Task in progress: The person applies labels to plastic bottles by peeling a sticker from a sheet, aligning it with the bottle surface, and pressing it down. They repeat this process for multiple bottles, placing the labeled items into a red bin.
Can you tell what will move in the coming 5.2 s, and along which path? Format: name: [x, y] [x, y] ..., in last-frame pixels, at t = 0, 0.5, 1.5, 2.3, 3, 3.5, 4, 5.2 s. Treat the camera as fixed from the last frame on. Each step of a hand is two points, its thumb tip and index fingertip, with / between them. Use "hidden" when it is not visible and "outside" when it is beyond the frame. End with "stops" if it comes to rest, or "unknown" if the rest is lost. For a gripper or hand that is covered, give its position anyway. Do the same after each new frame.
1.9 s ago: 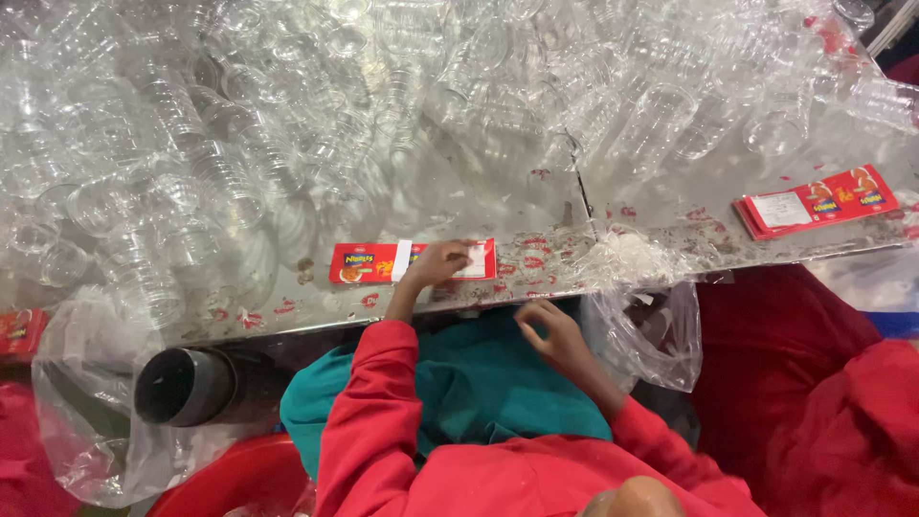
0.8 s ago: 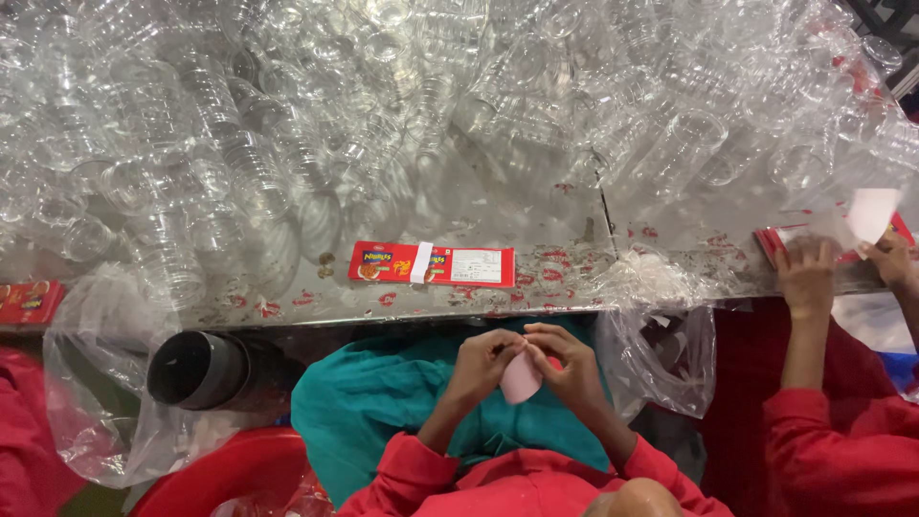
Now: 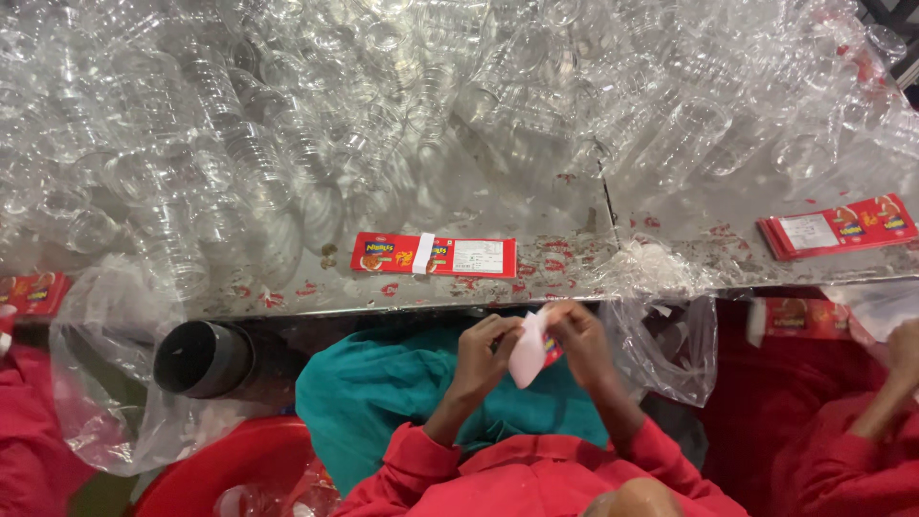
red noodle label: [531, 349] [495, 344] [535, 379] [510, 349] [488, 343] [495, 393] [545, 352] [598, 350]
clear plastic jar: hidden hidden hidden hidden hidden hidden [313, 158] [494, 396]
left hand: [518, 330]/[518, 322] [426, 282]/[440, 268] [539, 347]/[540, 342] [519, 327]/[517, 324] [489, 316]/[492, 311] [512, 323]/[518, 325] [353, 151]/[316, 156] [496, 386]/[482, 354]
right hand: [552, 316]/[548, 316] [517, 365]/[518, 348] [548, 351]/[547, 336] [555, 337]/[562, 326] [662, 301]/[660, 301] [540, 354]/[536, 314] [583, 334]/[578, 329] [635, 339]/[639, 336]

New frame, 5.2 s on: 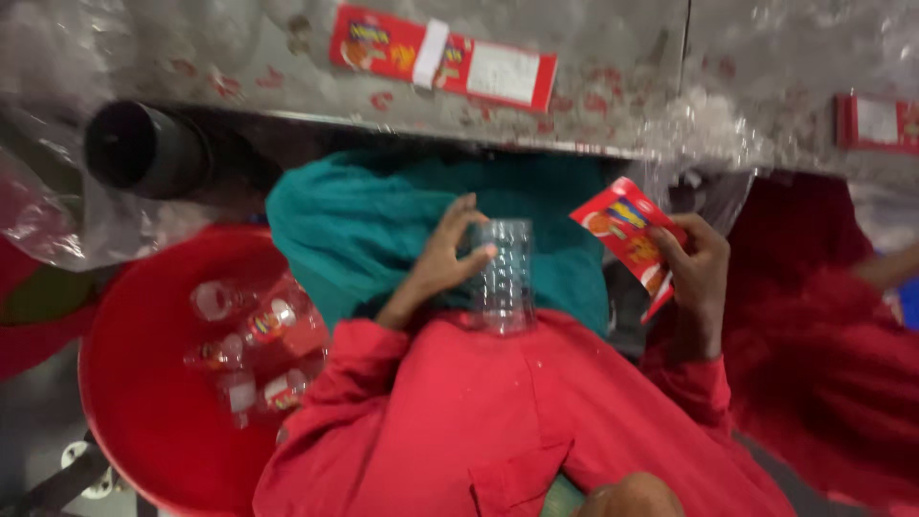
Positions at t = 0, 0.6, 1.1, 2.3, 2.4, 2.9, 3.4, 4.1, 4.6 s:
red noodle label: [632, 241] [552, 288] [540, 226] [205, 467] [205, 467] hidden hidden hidden hidden
clear plastic jar: [503, 276] [529, 283] [557, 251] [197, 474] [197, 474] hidden hidden hidden hidden
red noodle label: hidden hidden hidden hidden hidden [433, 75] [480, 133] [550, 227] [454, 172]
left hand: [495, 252]/[486, 215] [507, 287]/[492, 280] [491, 234]/[500, 219] [236, 237]/[201, 228] [311, 196]/[289, 168] [503, 121]/[528, 71] [562, 165]/[568, 153] [534, 214]/[541, 207] [386, 122]/[384, 101]
right hand: [663, 229]/[667, 226] [569, 276]/[576, 270] [549, 259]/[559, 215] [559, 222]/[567, 207] [555, 226]/[561, 212] [567, 241]/[572, 233] [577, 227]/[585, 213] [627, 208]/[613, 209] [525, 255]/[528, 248]

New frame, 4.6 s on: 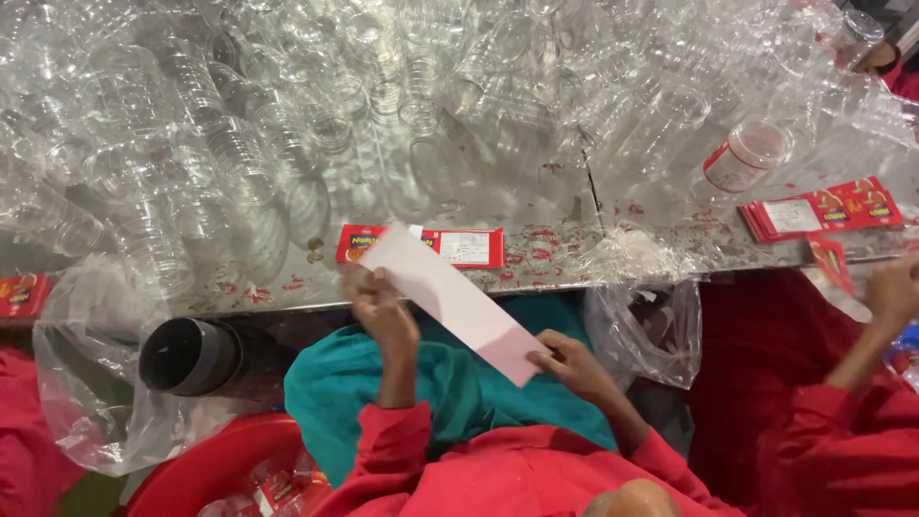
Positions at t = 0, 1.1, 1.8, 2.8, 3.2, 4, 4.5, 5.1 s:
red noodle label: [452, 302] [546, 346] [596, 311] [612, 347] [561, 401] [529, 318] [540, 346] [514, 361]
clear plastic jar: hidden hidden hidden [511, 377] [530, 393] [541, 315] [537, 345] [521, 361]
left hand: [393, 274]/[390, 260] [543, 329]/[548, 324] [626, 284]/[627, 286] [504, 361]/[489, 331] [516, 395]/[511, 390] [510, 334]/[505, 339] [516, 344]/[512, 355] [493, 352]/[490, 362]
right hand: [528, 361]/[530, 355] [563, 323]/[561, 320] [601, 309]/[589, 300] [637, 335]/[635, 333] [566, 392]/[567, 391] [549, 342]/[607, 292] [551, 344]/[562, 328] [531, 399]/[514, 385]

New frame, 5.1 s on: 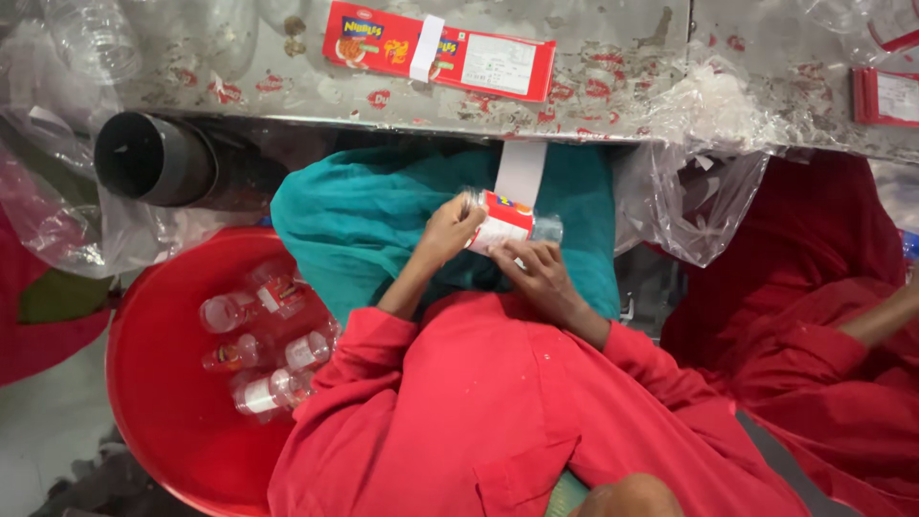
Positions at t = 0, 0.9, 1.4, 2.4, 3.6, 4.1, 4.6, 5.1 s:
red noodle label: [504, 224] [251, 275] hidden hidden hidden hidden hidden hidden
clear plastic jar: [511, 225] [255, 276] hidden hidden hidden hidden hidden hidden
red noodle label: [520, 169] [503, 212] [480, 240] [552, 233] [474, 195] [491, 195] [486, 166] [487, 150]
left hand: [482, 208]/[476, 218] [187, 241]/[191, 269] [474, 196]/[474, 180] [536, 226]/[541, 215] [483, 208]/[478, 188] [491, 209]/[490, 193] [494, 180]/[501, 171] [481, 155]/[484, 144]
right hand: [513, 269]/[498, 252] [503, 199]/[515, 162] [489, 255]/[488, 234] [610, 205]/[605, 208] [503, 199]/[498, 194] [513, 206]/[523, 195] [503, 189]/[508, 171] [637, 160]/[634, 157]

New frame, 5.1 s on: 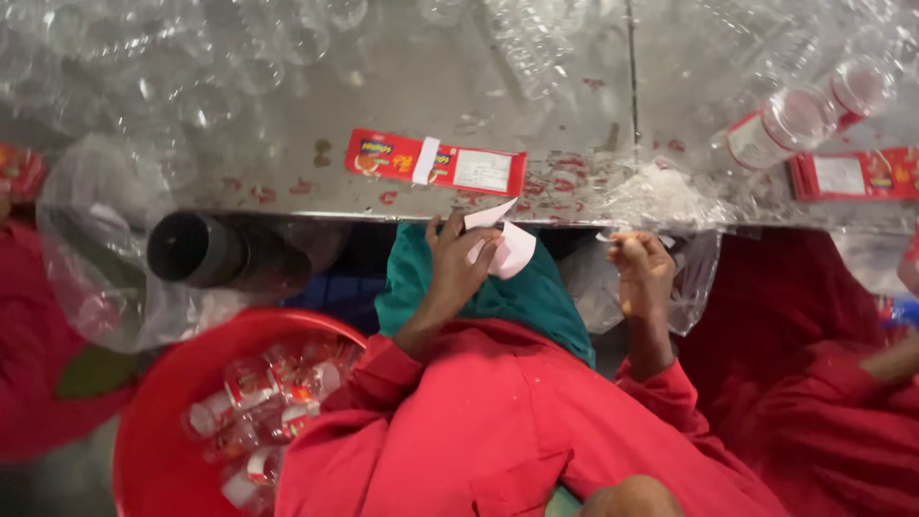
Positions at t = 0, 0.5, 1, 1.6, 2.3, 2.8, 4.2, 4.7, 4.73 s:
red noodle label: [503, 241] [515, 244] [474, 260] [523, 237] [554, 254] [635, 256] [506, 283] [525, 203] [525, 204]
clear plastic jar: hidden hidden hidden hidden [324, 74] [487, 254] [509, 288] [529, 204] [529, 205]
left hand: [497, 246]/[499, 237] [512, 253]/[513, 246] [455, 241]/[473, 243] [284, 77]/[258, 53] [318, 125]/[302, 107] [477, 251]/[479, 211] [472, 286]/[460, 249] [495, 236]/[489, 226] [494, 236]/[490, 225]
right hand: [630, 242]/[626, 240] [547, 239]/[544, 241] [692, 224]/[701, 213] [537, 223]/[529, 227] [571, 240]/[569, 240] [657, 254]/[656, 248] [524, 275]/[523, 236] [527, 241]/[534, 230] [527, 241]/[532, 230]

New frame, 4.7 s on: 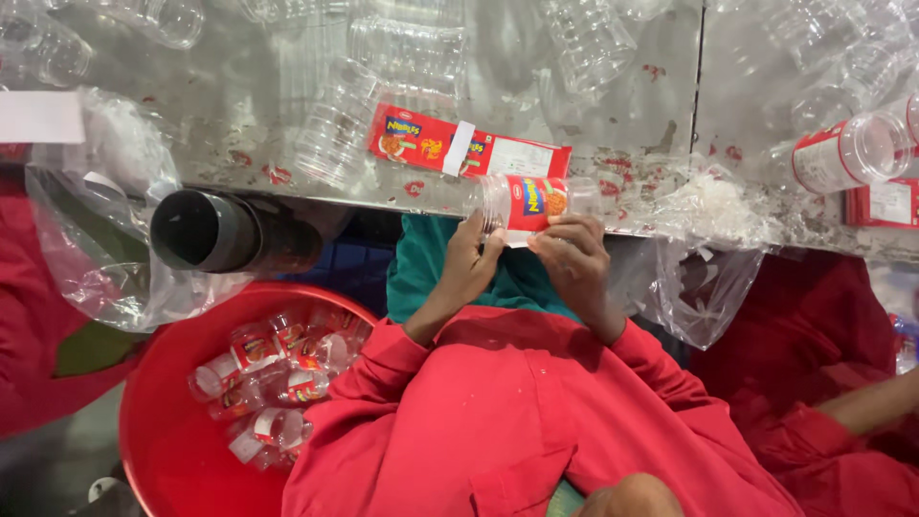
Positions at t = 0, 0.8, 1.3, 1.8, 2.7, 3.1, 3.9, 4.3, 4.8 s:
red noodle label: [534, 204] [402, 295] hidden hidden hidden hidden hidden hidden hidden
clear plastic jar: [538, 205] [399, 296] hidden hidden hidden hidden hidden hidden hidden
red noodle label: hidden hidden [442, 154] [448, 160] [514, 273] [516, 262] [512, 248] [533, 235] [452, 202]
left hand: [499, 233]/[495, 221] [398, 270]/[385, 264] [517, 198]/[532, 154] [507, 175]/[513, 166] [506, 248]/[500, 249] [507, 238]/[510, 233] [505, 221]/[509, 211] [508, 224]/[508, 215] [394, 166]/[419, 146]
right hand: [532, 244]/[539, 235] [550, 230]/[572, 210] [560, 238]/[561, 224] [543, 233]/[545, 217] [520, 246]/[518, 232] [517, 243]/[518, 229] [532, 216]/[531, 202] [521, 225]/[525, 215] [484, 268]/[489, 249]

